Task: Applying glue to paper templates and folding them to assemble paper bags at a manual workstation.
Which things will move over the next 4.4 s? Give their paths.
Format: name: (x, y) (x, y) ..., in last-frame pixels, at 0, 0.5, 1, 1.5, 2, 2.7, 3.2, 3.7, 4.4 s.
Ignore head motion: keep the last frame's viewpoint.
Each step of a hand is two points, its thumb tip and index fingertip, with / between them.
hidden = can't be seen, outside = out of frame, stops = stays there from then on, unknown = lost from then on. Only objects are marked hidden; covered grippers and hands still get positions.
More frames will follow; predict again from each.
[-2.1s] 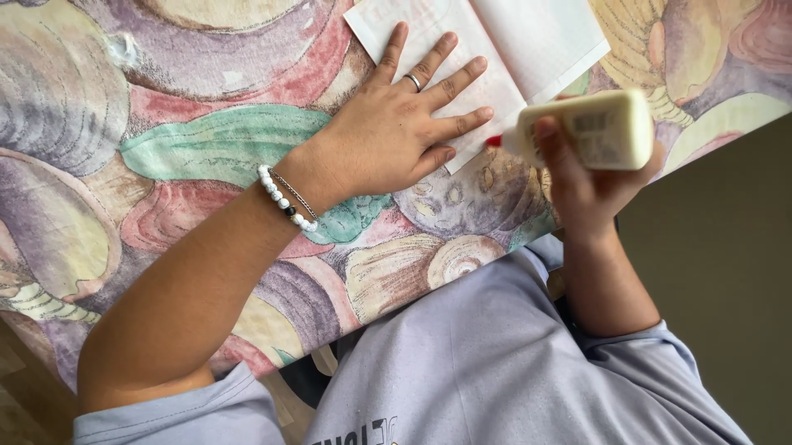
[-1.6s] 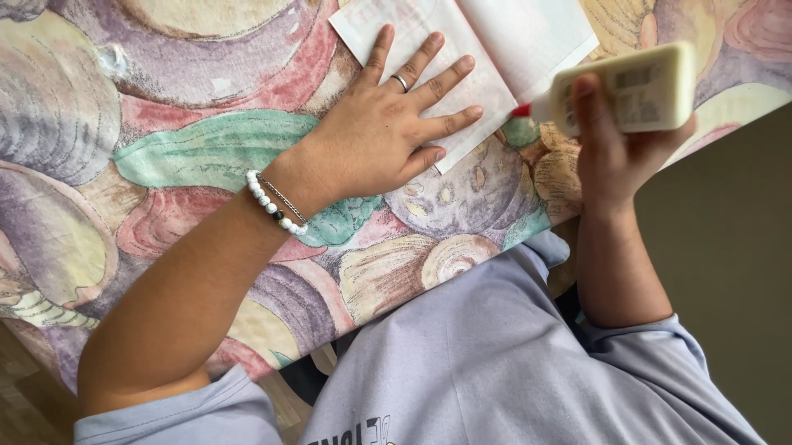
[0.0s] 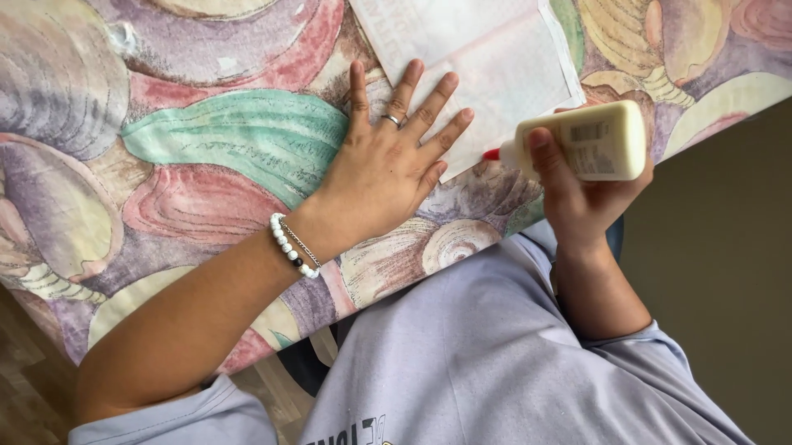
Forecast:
white glue bottle with red nozzle: (574, 143) (585, 138) (636, 114) (659, 103) (657, 101) (703, 87) (731, 19) outside outside
orange and white paper bag template: (470, 52) (470, 52) (470, 52) (470, 52) (470, 52) (470, 52) (470, 52) (471, 56) (493, 100)
left hand: (452, 167)/(476, 111) (453, 166)/(477, 110) (452, 166)/(478, 111) (451, 167)/(477, 111) (450, 167)/(477, 111) (451, 166)/(479, 109) (454, 170)/(474, 126) (453, 167)/(469, 140) (458, 224)/(443, 189)
right hand: (532, 134)/(558, 133) (549, 124)/(575, 128) (600, 105)/(651, 119) (617, 96)/(677, 109) (619, 99)/(689, 113) (667, 77)/(728, 97) (691, 9)/(707, 23) outside (539, 23)/(548, 14)

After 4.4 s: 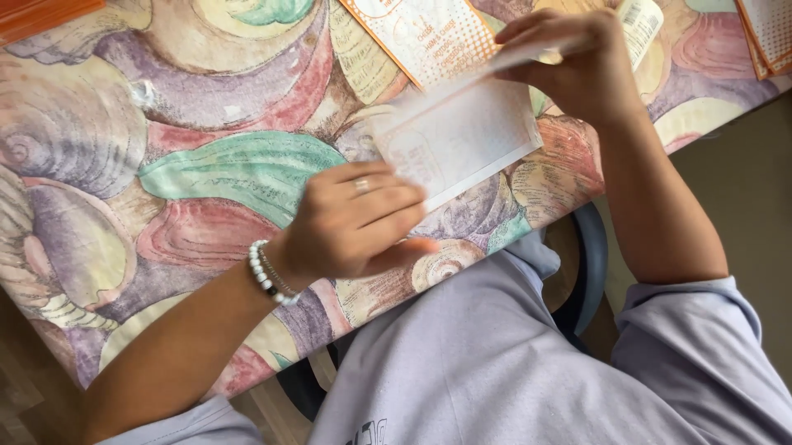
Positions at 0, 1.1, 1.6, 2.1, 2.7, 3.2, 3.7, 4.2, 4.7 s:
orange and white paper bag template: (460, 136) (495, 146) (485, 154) (493, 164) (460, 116) (480, 127) (479, 131) (471, 159) (458, 164)
left hand: (430, 243)/(419, 213) (451, 145)/(462, 140) (455, 120)/(454, 101) (449, 131)/(446, 125) (390, 84)/(372, 25) (410, 86)/(403, 77) (406, 85)/(399, 72) (406, 186)/(401, 128) (413, 233)/(415, 165)
right hand: (498, 71)/(505, 63) (542, 121)/outside (526, 117)/(555, 49) (541, 115)/(667, 4) (498, 172)/(542, 37) (573, 121)/(656, 16) (575, 104)/(653, 18) (506, 91)/(505, 65) (451, 145)/(433, 134)

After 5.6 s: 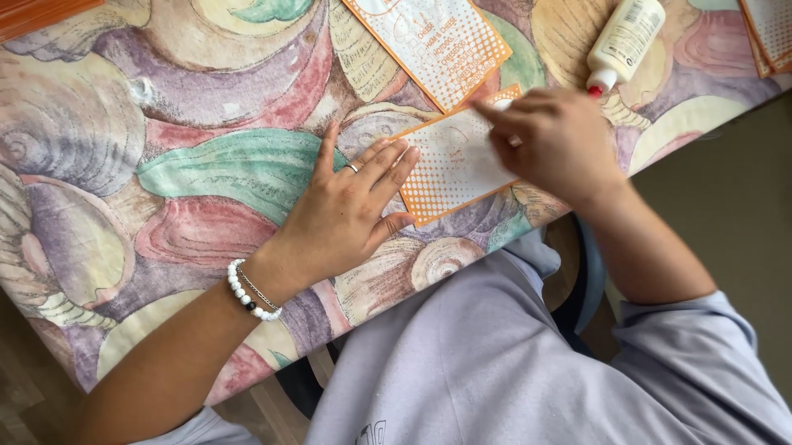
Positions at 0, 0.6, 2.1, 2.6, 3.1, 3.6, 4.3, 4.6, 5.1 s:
white glue bottle with red nozzle: (625, 40) (625, 40) (625, 40) (625, 40) (625, 40) (624, 41) (714, 58) (521, 115) (477, 124)
orange and white paper bag template: (460, 158) (511, 174) (773, 16) (773, 16) (773, 16) (773, 16) (773, 16) (773, 16) hidden
orange and white paper bag template: (423, 35) (423, 35) (423, 35) (435, 7) (395, 38) (418, 56) stops
left hand: (419, 220)/(417, 151) (466, 276)/(473, 200) (435, 167)/(439, 110) (349, 46)/(385, 27) (393, 124)/(412, 74) (410, 139)/(433, 96) (414, 127)/(437, 104) (405, 146)/(430, 107) (408, 145)/(432, 106)
right hand: (495, 114)/(466, 109) (581, 184)/(587, 123) (618, 7)/outside (446, 87)/(443, 46) (450, 131)/(428, 76) (609, 35)/(662, 21) (766, 38)/outside (482, 120)/(499, 100) (433, 130)/(448, 117)

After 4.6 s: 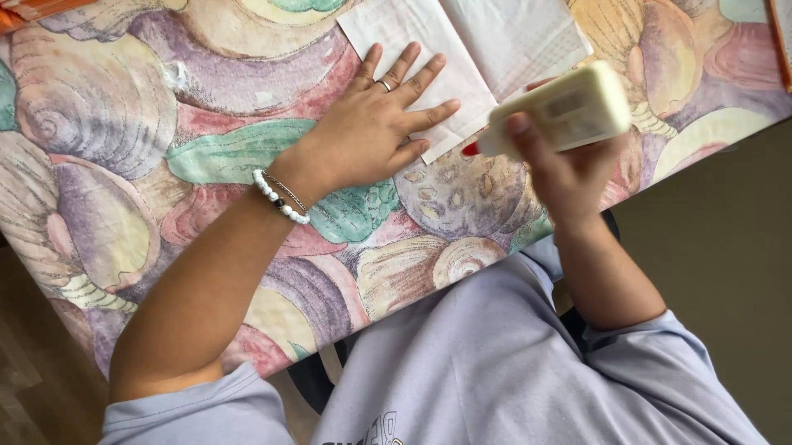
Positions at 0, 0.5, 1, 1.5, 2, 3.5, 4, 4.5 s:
white glue bottle with red nozzle: (557, 115) (510, 122) (495, 135) (496, 132) (520, 115) (577, 85) (670, 86) (685, 116)
orange and white paper bag template: (468, 52) (468, 52) (468, 52) (468, 52) (468, 52) (468, 52) (435, 77) (436, 87)
left hand: (432, 142)/(459, 104) (434, 141)/(460, 102) (436, 142)/(461, 102) (435, 144)/(461, 103) (433, 145)/(460, 103) (433, 142)/(461, 101) (436, 150)/(450, 115) (482, 130)/(498, 78)
right hand: (517, 118)/(534, 99) (466, 127)/(481, 114) (450, 138)/(470, 121) (453, 135)/(471, 116) (477, 114)/(497, 109) (538, 71)/(552, 82) (689, 63)/(710, 43) (657, 111)/(710, 106)

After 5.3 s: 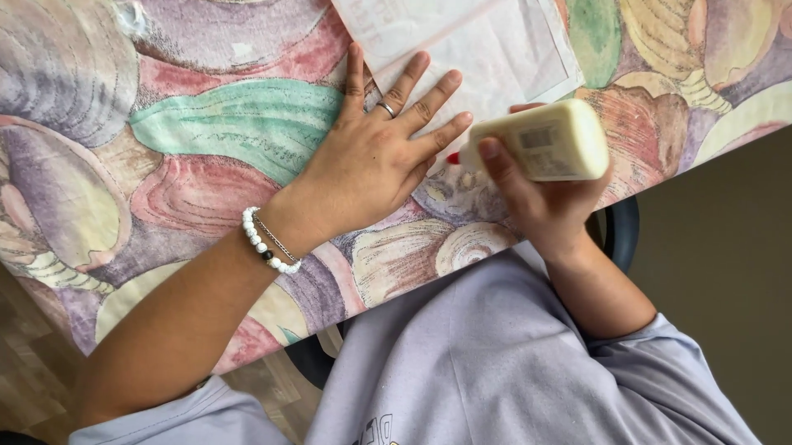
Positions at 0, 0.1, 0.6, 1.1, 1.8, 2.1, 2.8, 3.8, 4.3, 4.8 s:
white glue bottle with red nozzle: (537, 143) (562, 131) (556, 137) (582, 119) (609, 104) (668, 80) (650, 89) (703, 55) (726, 19) (776, 4)
orange and white paper bag template: (460, 52) (460, 52) (460, 52) (460, 52) (460, 52) (460, 52) (460, 52) (460, 52) (464, 32) (500, 76)
left hand: (446, 159)/(473, 118) (440, 159)/(473, 118) (440, 159)/(472, 121) (438, 157)/(474, 120) (439, 159)/(475, 118) (435, 160)/(473, 120) (433, 164)/(472, 121) (431, 164)/(473, 121) (434, 145)/(459, 116) (435, 167)/(390, 187)
right hand: (488, 143)/(511, 122) (518, 125)/(547, 109) (519, 127)/(557, 108) (544, 107)/(582, 99) (570, 92)/(606, 81) (632, 63)/(679, 61) (607, 76)/(638, 74) (656, 37)/(681, 53) outside (525, 16)/outside

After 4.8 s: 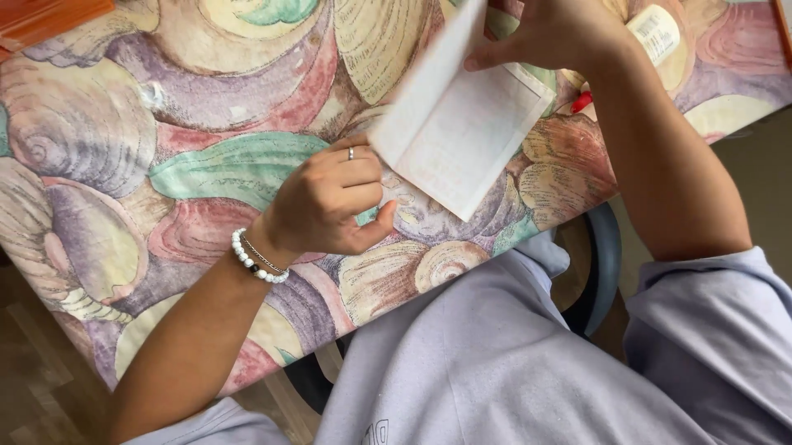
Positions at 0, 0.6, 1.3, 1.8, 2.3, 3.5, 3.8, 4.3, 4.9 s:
orange and white paper bag template: (455, 114) (497, 222) (535, 147) (543, 135) (536, 135) (531, 99) (533, 95) (538, 110) (469, 108)
left hand: (395, 194)/(357, 213) (502, 168)/(506, 184) (514, 155)/(507, 119) (527, 92)/(528, 80) (512, 90)/(512, 72) (473, 32)/(467, 29) (467, 34)/(463, 32) (464, 40)/(463, 36) (370, 91)/(378, 86)
right hand: (474, 64)/(491, 5) (538, 121)/(517, 154) (566, 120)/(673, 12) (635, 101)/(720, 10) (670, 143)/outside (621, 109)/outside (654, 75)/outside (671, 61)/outside (572, 46)/outside

